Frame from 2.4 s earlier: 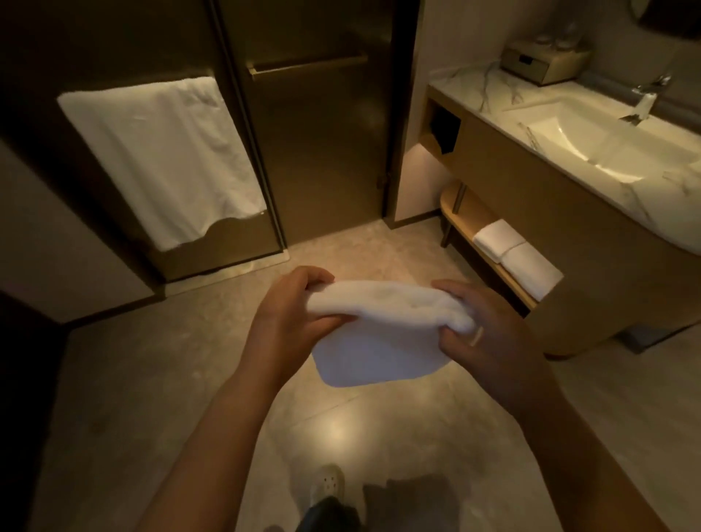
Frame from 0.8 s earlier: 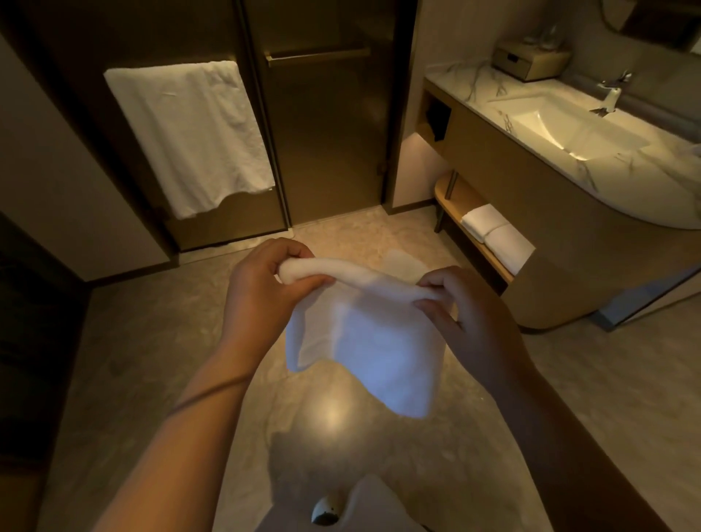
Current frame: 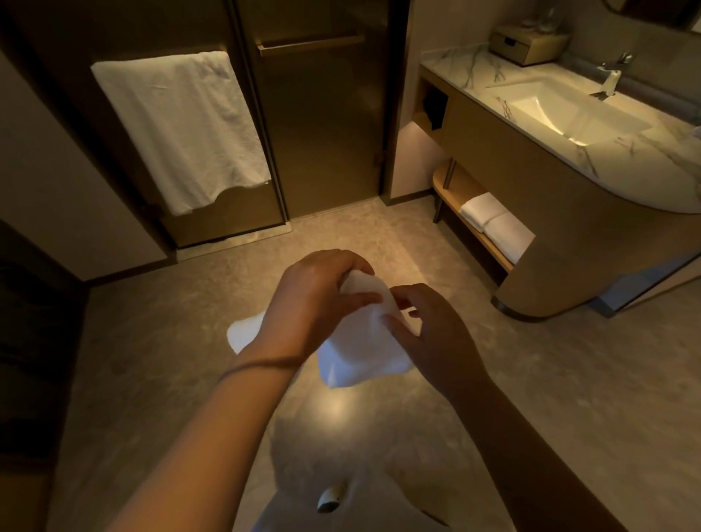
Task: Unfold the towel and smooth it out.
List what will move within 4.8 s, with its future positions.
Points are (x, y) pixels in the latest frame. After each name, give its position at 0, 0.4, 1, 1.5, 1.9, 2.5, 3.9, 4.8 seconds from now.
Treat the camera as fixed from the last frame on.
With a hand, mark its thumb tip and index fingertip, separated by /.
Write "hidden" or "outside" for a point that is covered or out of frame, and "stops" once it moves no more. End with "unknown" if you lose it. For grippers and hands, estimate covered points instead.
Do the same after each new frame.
small white towel: (356, 335) (348, 326) (358, 323) (351, 316) (373, 294) (349, 302) (370, 305) (346, 312)
left hand: (377, 290)/(373, 275) (359, 286)/(347, 245) (360, 273)/(364, 263) (340, 272)/(339, 266) (333, 276)/(333, 266) (332, 268)/(330, 255) (342, 263)/(343, 246) (357, 255)/(359, 238)
right hand: (381, 313)/(383, 297) (375, 291)/(371, 286) (381, 279)/(377, 264) (372, 254)/(373, 232) (407, 237)/(401, 221) (389, 256)/(386, 245) (399, 250)/(391, 229) (369, 263)/(370, 246)

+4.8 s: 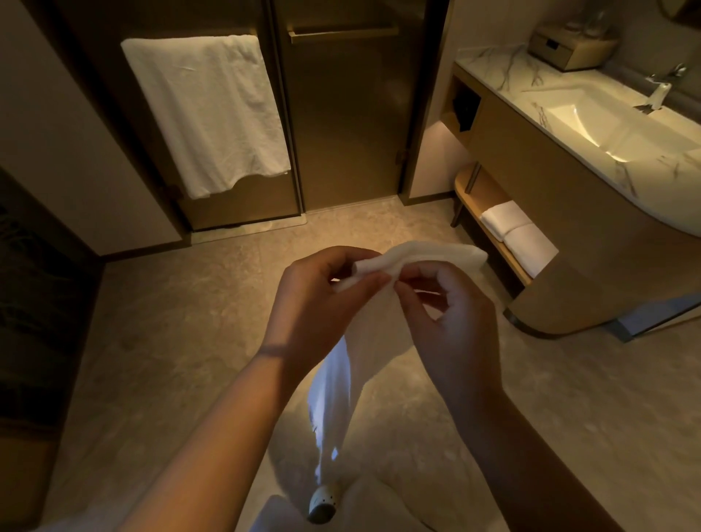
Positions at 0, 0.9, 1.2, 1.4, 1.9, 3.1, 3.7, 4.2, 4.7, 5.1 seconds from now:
small white towel: (367, 335) (364, 349) (352, 354) (357, 344) (367, 342) (365, 341) (364, 350) (395, 330) (382, 336) (384, 326)
left hand: (385, 273)/(389, 257) (367, 280)/(376, 255) (370, 278)/(371, 255) (369, 274)/(368, 256) (364, 263)/(370, 259) (373, 263)/(388, 265) (363, 265)/(371, 261) (395, 278)/(395, 276) (373, 283)/(377, 287) (386, 260)/(392, 265)
right hand: (396, 283)/(399, 264) (389, 288)/(377, 278) (364, 310)/(371, 273) (379, 298)/(372, 273) (383, 285)/(372, 272) (404, 288)/(405, 263) (383, 279)/(379, 276) (419, 256)/(413, 249) (452, 239)/(448, 234) (412, 266)/(412, 239)

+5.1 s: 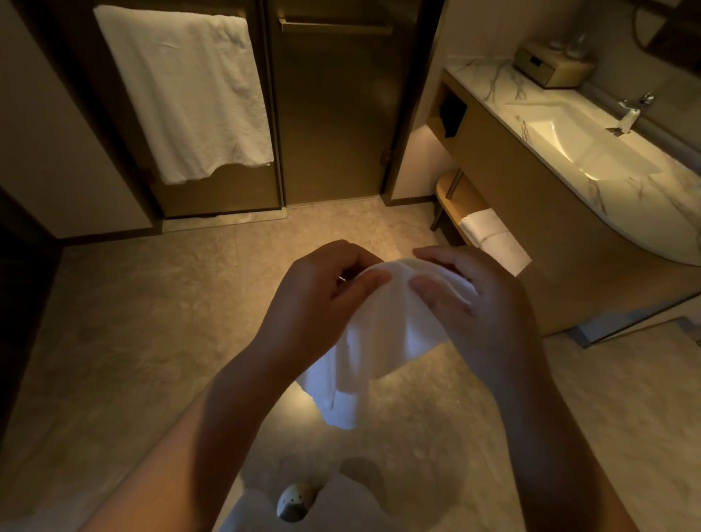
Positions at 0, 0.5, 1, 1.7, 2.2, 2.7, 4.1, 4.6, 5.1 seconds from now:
small white towel: (378, 335) (376, 335) (389, 339) (403, 329) (375, 370) (404, 365) (399, 339) (359, 348) (361, 348)
left hand: (383, 267)/(390, 273) (365, 287)/(371, 279) (387, 282)/(406, 279) (349, 283)/(366, 279) (377, 286)/(400, 277) (340, 293)/(359, 272) (342, 271)/(351, 271) (374, 276)/(380, 276) (358, 279)/(361, 281)
right hand: (411, 275)/(410, 247) (431, 255)/(421, 240) (421, 290)/(419, 259) (475, 268)/(468, 248) (399, 293)/(395, 277) (425, 278)/(421, 264) (417, 273)/(410, 260) (411, 269)/(407, 254) (404, 270)/(396, 265)

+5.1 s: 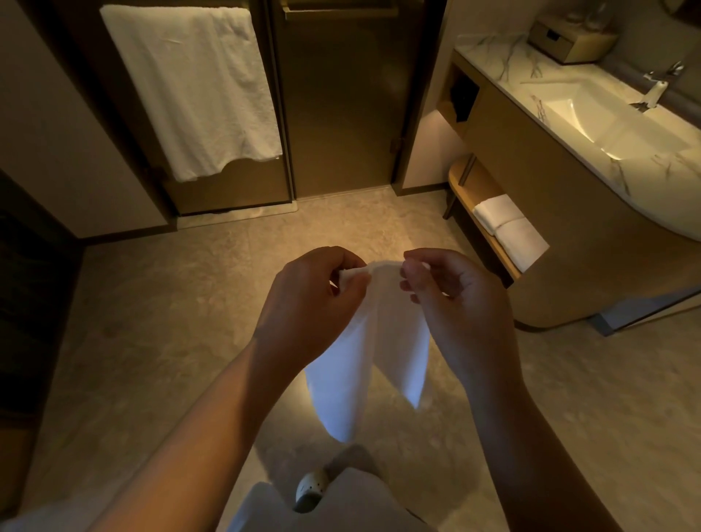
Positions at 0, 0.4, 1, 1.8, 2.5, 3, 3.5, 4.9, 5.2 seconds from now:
small white towel: (369, 340) (383, 334) (378, 356) (394, 358) (417, 357) (409, 299) (401, 203) (399, 120) (382, 107)
left hand: (364, 271)/(368, 272) (359, 278)/(364, 278) (332, 283)/(336, 287) (313, 283)/(315, 288) (331, 275)/(333, 278) (350, 226)/(356, 229) (358, 171)/(360, 174) (366, 101)/(369, 100) (351, 91)/(354, 90)
right hand: (411, 260)/(403, 254) (438, 270)/(436, 249) (482, 309)/(476, 303) (506, 323)/(501, 316) (521, 325)/(516, 322) (485, 260)/(480, 258) (459, 199)/(458, 200) (428, 112)/(428, 111) (412, 92)/(411, 94)

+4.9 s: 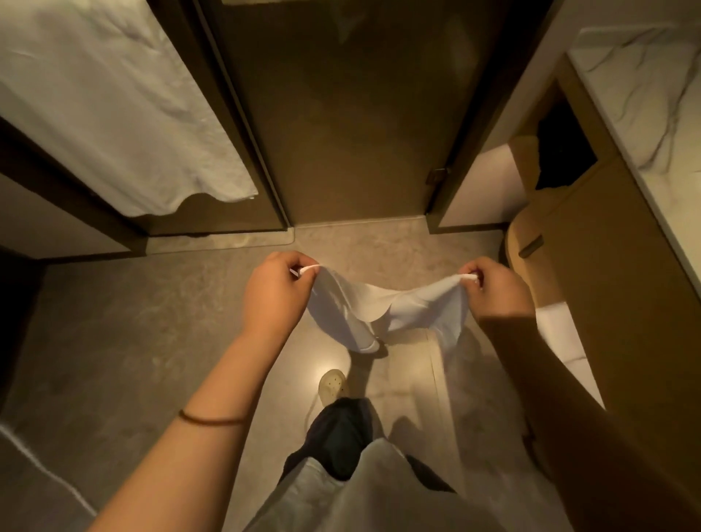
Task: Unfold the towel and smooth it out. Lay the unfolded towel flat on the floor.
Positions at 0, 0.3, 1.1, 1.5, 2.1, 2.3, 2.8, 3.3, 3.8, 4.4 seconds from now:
small white towel: (383, 310) (368, 237) (375, 190) (366, 242) (366, 265) (365, 267) (370, 268) (370, 268) (369, 268) (364, 274)
left hand: (316, 264)/(321, 267) (309, 198)/(313, 199) (327, 162)/(328, 163) (333, 233)/(333, 233) (338, 278)/(338, 278) (339, 287)/(339, 287) (357, 277)/(356, 275) (359, 283)/(358, 278) (358, 278)/(358, 277) (339, 288)/(339, 286)
right hand: (456, 281)/(458, 277) (441, 202)/(438, 201) (420, 169)/(417, 168) (400, 244)/(397, 241) (387, 284)/(384, 284) (387, 291)/(385, 291) (399, 268)/(396, 270) (396, 268)/(397, 271) (395, 269)/(396, 271) (376, 280)/(379, 281)

